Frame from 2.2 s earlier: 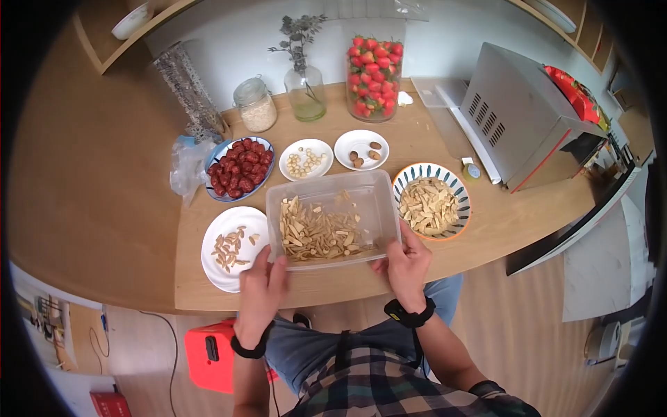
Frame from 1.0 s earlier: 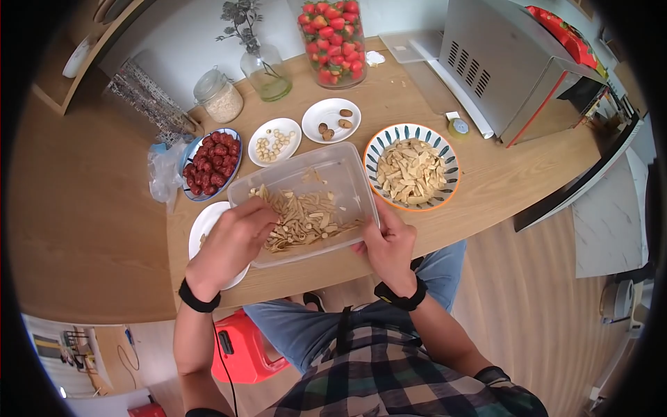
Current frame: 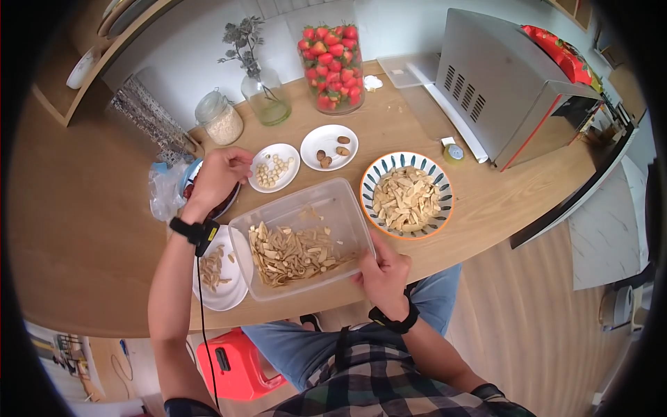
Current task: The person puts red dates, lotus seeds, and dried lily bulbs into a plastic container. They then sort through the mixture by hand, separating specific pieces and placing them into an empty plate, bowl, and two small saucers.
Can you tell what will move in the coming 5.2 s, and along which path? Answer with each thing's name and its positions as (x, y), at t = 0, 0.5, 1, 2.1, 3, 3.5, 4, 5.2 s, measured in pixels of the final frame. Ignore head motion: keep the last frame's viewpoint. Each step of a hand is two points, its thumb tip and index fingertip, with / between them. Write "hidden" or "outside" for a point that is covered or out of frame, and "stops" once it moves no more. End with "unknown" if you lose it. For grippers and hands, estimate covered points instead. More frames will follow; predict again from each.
left hand: (250, 171)/(253, 165) (317, 271)/(327, 264) (321, 270)/(324, 264) (324, 211)/(328, 203) (306, 266)/(312, 259) (330, 216)/(335, 210) (334, 217)/(340, 206) (322, 261)/(328, 254)

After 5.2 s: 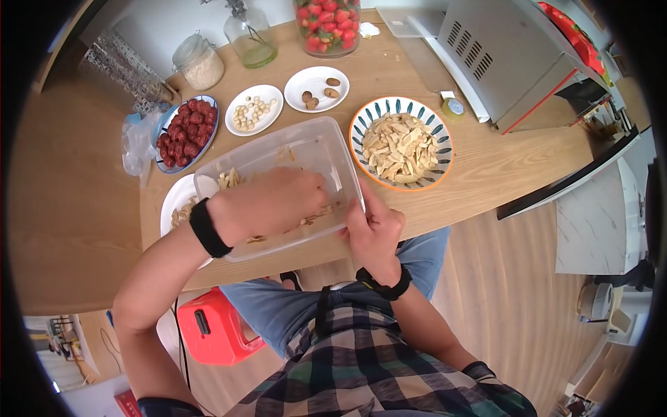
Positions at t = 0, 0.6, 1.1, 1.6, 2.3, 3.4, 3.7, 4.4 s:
left hand: (303, 211)/(310, 203) (172, 223)/(174, 216) (236, 212)/(242, 202) (243, 209)/(246, 200) (278, 176)/(280, 171) (265, 204)/(263, 199) (293, 183)/(289, 180) (257, 216)/(265, 206)

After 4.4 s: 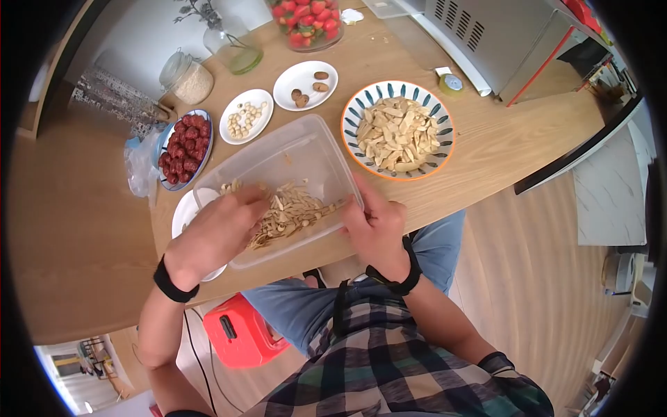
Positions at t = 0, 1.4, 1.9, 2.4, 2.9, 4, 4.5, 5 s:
left hand: (256, 224)/(263, 213) (193, 241)/(194, 229) (173, 213)/(174, 204) (206, 219)/(206, 214) (204, 216)/(203, 215) (321, 130)/(325, 116) (299, 224)/(317, 210) (283, 219)/(286, 209)

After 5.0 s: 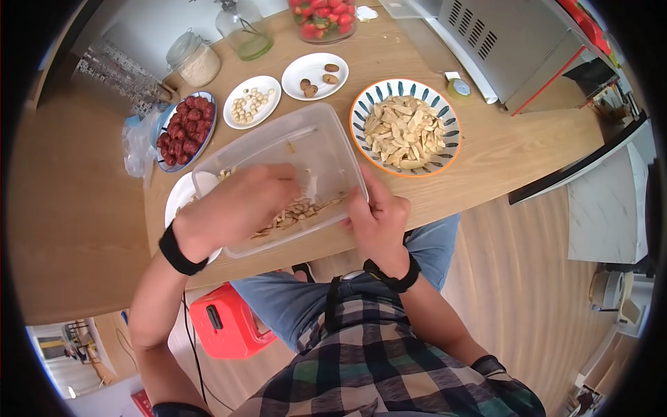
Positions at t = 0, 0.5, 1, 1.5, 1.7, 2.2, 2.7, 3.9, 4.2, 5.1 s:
left hand: (285, 206)/(289, 197) (181, 207)/(181, 198) (172, 208)/(174, 197) (232, 196)/(237, 189) (237, 201)/(241, 191) (253, 184)/(254, 180) (271, 171)/(287, 154) (267, 188)/(278, 181) (266, 190)/(269, 186) (303, 128)/(313, 109)

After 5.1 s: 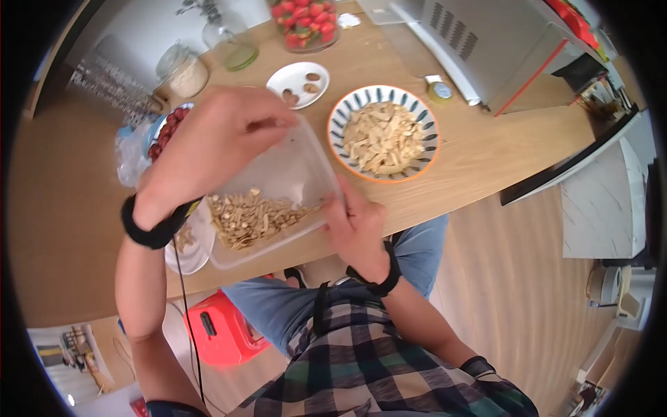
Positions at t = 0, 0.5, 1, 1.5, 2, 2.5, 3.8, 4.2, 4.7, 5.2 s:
left hand: (276, 140)/(286, 121) (233, 224)/(250, 206) (237, 208)/(245, 199) (240, 218)/(244, 208) (250, 223)/(252, 216) (222, 217)/(225, 214) (262, 158)/(258, 152) (291, 146)/(302, 133) (256, 219)/(266, 207) (254, 207)/(256, 200)

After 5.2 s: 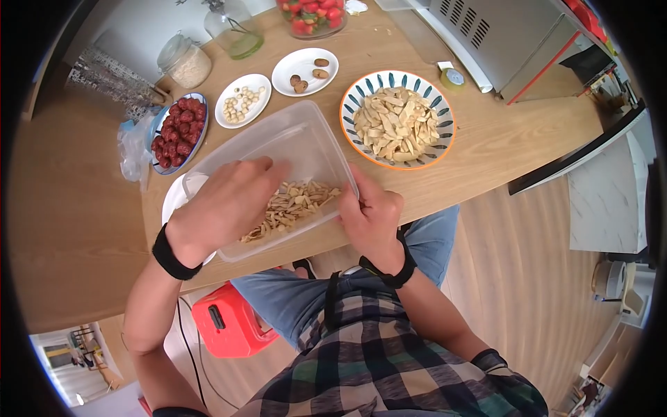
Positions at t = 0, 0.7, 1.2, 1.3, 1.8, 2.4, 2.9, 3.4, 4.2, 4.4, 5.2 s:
left hand: (265, 196)/(266, 189) (283, 199)/(280, 194) (388, 112)/(381, 111) (395, 110)/(392, 108) (294, 209)/(314, 199) (290, 202)/(291, 193) (292, 158)/(290, 154) (353, 106)/(365, 95) (309, 212)/(322, 202) (304, 210)/(314, 200) (222, 102)/(222, 97)

